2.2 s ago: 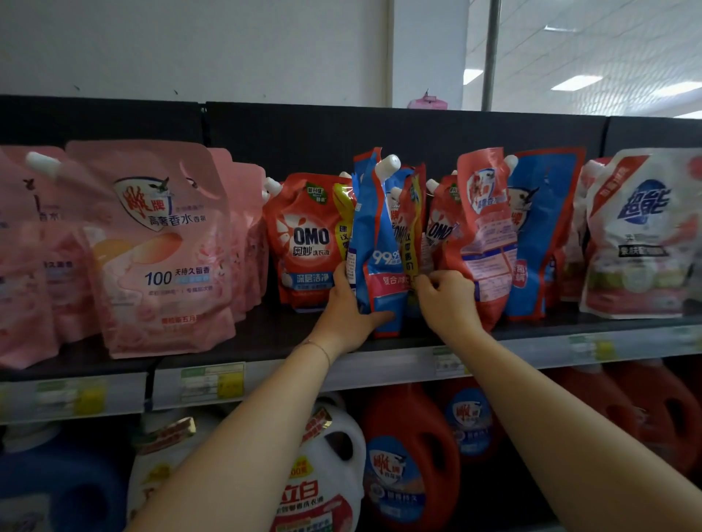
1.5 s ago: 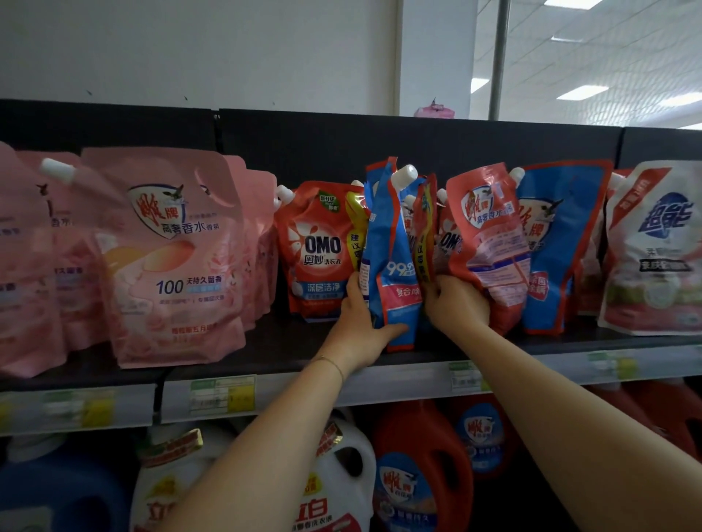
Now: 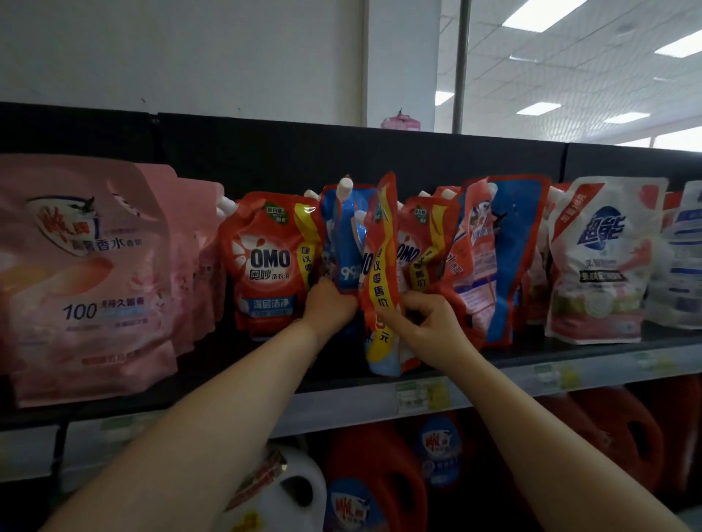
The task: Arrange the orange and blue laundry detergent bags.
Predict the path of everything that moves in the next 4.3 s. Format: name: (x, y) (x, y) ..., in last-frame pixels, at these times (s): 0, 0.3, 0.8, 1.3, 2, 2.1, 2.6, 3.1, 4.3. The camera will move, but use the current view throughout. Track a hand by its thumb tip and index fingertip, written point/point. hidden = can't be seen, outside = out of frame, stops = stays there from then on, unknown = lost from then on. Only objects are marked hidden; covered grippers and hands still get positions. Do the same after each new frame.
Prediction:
orange OMO pouch with blue label: (384, 274) (376, 279) (358, 281) (295, 276) (253, 280) (265, 276) (276, 275) (281, 270) (270, 265)
orange-red Diao detergent pouch: (474, 263) (474, 263) (454, 265) (443, 274) stops
left hand: (359, 295)/(345, 287) (373, 271)/(368, 299) (346, 277)/(353, 291) (267, 267)/(278, 290) (259, 266)/(253, 277) (268, 259)/(286, 271) (238, 295)/(241, 307) (252, 303)/(257, 306) (269, 323)/(259, 333)
right hand: (380, 306)/(389, 324) (386, 318)/(393, 332) (395, 310)/(394, 337) (344, 315)/(350, 333) (232, 367)/(247, 313) (240, 373)/(264, 308) (264, 349)/(292, 328) (307, 323)/(319, 308) (288, 344)/(293, 341)

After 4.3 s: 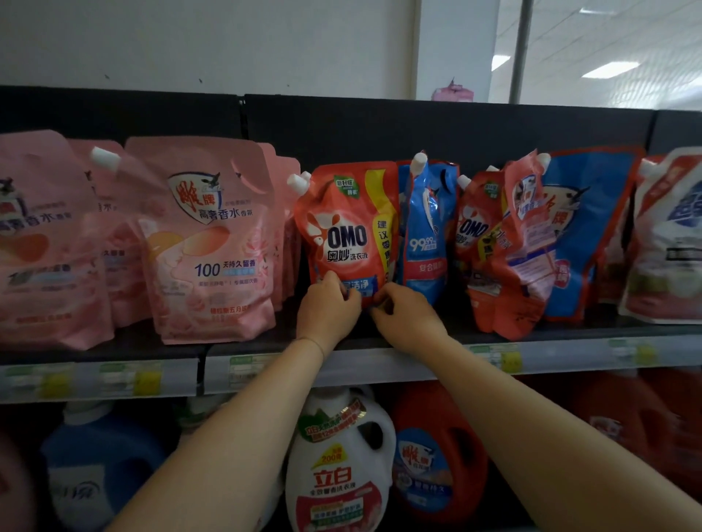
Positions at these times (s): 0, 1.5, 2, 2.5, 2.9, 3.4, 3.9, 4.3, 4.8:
orange OMO pouch with purple label: (478, 230) (494, 227) (488, 228) (476, 239) (467, 240) (471, 241) (441, 242) (431, 242) (424, 235)
orange-red Diao detergent pouch: (522, 247) (562, 231) (577, 234) (577, 237) (578, 240) (553, 242) (519, 244) stops
left hand: (352, 288)/(343, 297) (468, 264)/(461, 263) (485, 251)/(470, 246) (464, 248)/(469, 256) (459, 249)/(465, 250) (439, 244)/(450, 257) (404, 250)/(413, 264) (411, 253)/(419, 259) (407, 285)/(407, 248)
right hand: (370, 307)/(373, 304) (482, 281)/(480, 273) (495, 282)/(503, 273) (499, 285)/(509, 280) (510, 285)/(525, 282) (483, 286)/(486, 291) (465, 275)/(478, 285) (413, 259)/(436, 234) (426, 230)/(417, 233)

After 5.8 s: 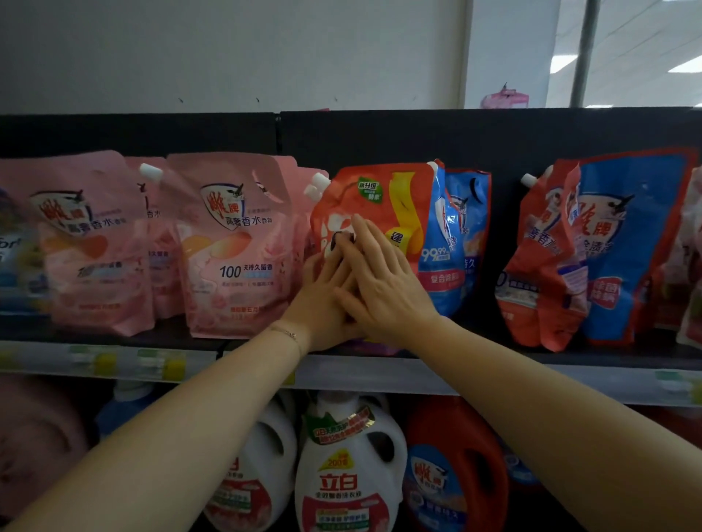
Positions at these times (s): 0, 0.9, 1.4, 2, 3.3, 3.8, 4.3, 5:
left hand: (376, 318)/(377, 251) (382, 311)/(389, 256) (398, 310)/(403, 252) (439, 287)/(441, 273) (452, 315)/(427, 261) (454, 313)/(423, 259) (454, 313)/(426, 261) (459, 323)/(451, 306)
right hand: (336, 285)/(343, 233) (355, 304)/(343, 260) (368, 299)/(362, 261) (464, 262)/(465, 261) (435, 277)/(461, 266) (434, 271)/(466, 252) (443, 272)/(475, 260) (453, 283)/(475, 254)

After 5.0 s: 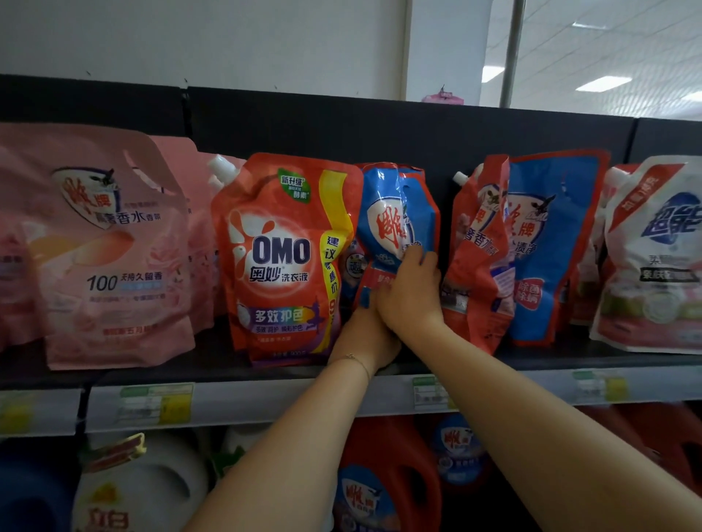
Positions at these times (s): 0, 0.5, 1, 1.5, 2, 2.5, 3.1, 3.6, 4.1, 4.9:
orange-red Diao detergent pouch: (480, 255) (480, 255) (480, 255) (480, 255) (489, 254) (464, 260) (469, 253) (497, 245) (510, 247) (535, 246)
blue detergent pouch with red trim: (546, 247) (546, 247) (546, 247) (546, 247) (546, 247) (544, 250) (525, 247) (569, 228) (627, 212) (442, 241)
left hand: (391, 330)/(383, 311) (389, 321)/(358, 270) (388, 326)/(361, 265) (412, 314)/(403, 297) (497, 304)/(435, 271) (487, 324)/(418, 277) (515, 312)/(425, 272) (525, 288)/(446, 271) (525, 277)/(511, 283) (386, 248)/(375, 265)
right hand: (384, 287)/(406, 255) (366, 274)/(375, 286) (363, 292)/(370, 292) (415, 287)/(432, 297) (504, 303)/(526, 322) (536, 303)/(558, 318) (507, 291)/(533, 261) (585, 267)/(585, 232) (634, 282)/(668, 222) (460, 283)/(484, 253)

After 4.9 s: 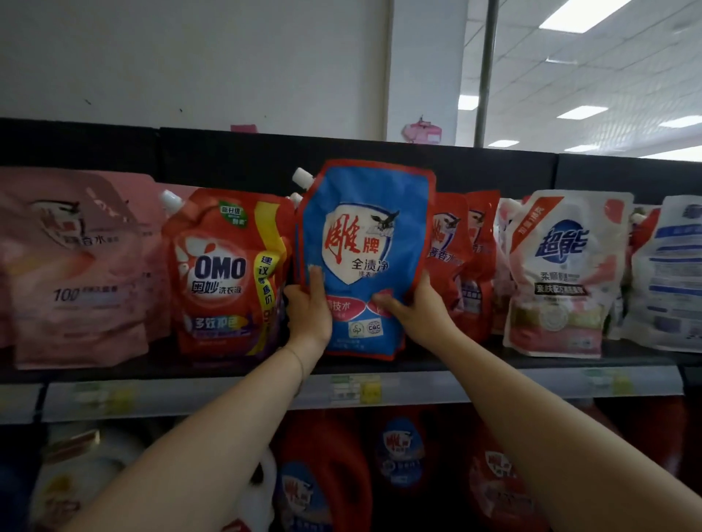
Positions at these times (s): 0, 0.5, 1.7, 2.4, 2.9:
orange-red Diao detergent pouch: (443, 261) (443, 261) (442, 267) (441, 272) (456, 269)
blue detergent pouch with red trim: (364, 260) (358, 269) (350, 263) stops
orange-red Diao detergent pouch: (478, 263) (478, 263) (492, 261) (483, 259) (492, 261)
left hand: (312, 266)/(310, 281) (330, 280)/(301, 287) (463, 317)/(407, 294) (444, 317)/(419, 307) (477, 315)/(423, 309)
right hand: (374, 295)/(403, 270) (371, 295)/(386, 307) (479, 306)/(490, 307) (470, 308)/(489, 293) (490, 308)/(493, 307)

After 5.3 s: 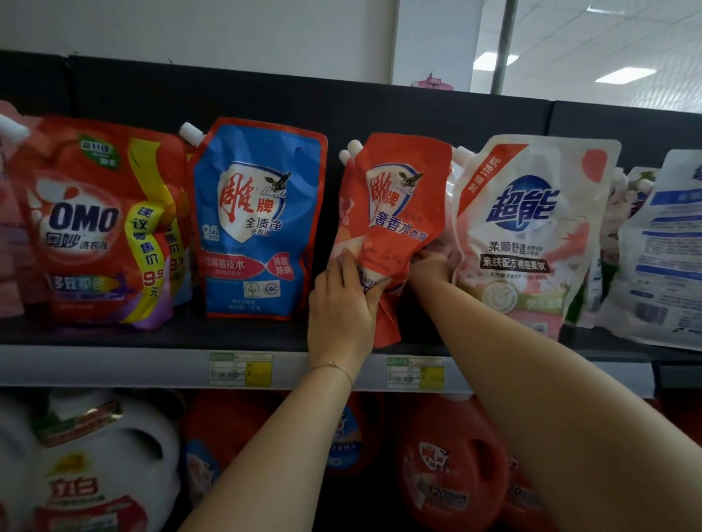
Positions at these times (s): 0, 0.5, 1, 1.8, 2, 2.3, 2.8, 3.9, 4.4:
white and pink detergent pouch: (526, 236) (526, 236) (526, 236) (526, 236) (526, 236) (526, 236) (526, 236) (531, 240) (571, 238)
left hand: (387, 274)/(347, 252) (390, 272)/(345, 268) (335, 256)/(337, 277) (373, 301)/(332, 238) (375, 303)/(334, 236) (354, 296)/(323, 234) (350, 284)/(318, 230) (366, 289)/(320, 266) (378, 282)/(326, 268)
right hand: (411, 265)/(409, 259) (403, 277)/(405, 276) (356, 316)/(370, 300) (378, 288)/(452, 225) (373, 298)/(394, 222) (380, 304)/(342, 256) (388, 306)/(343, 252) (422, 298)/(424, 286) (450, 293)/(433, 278)

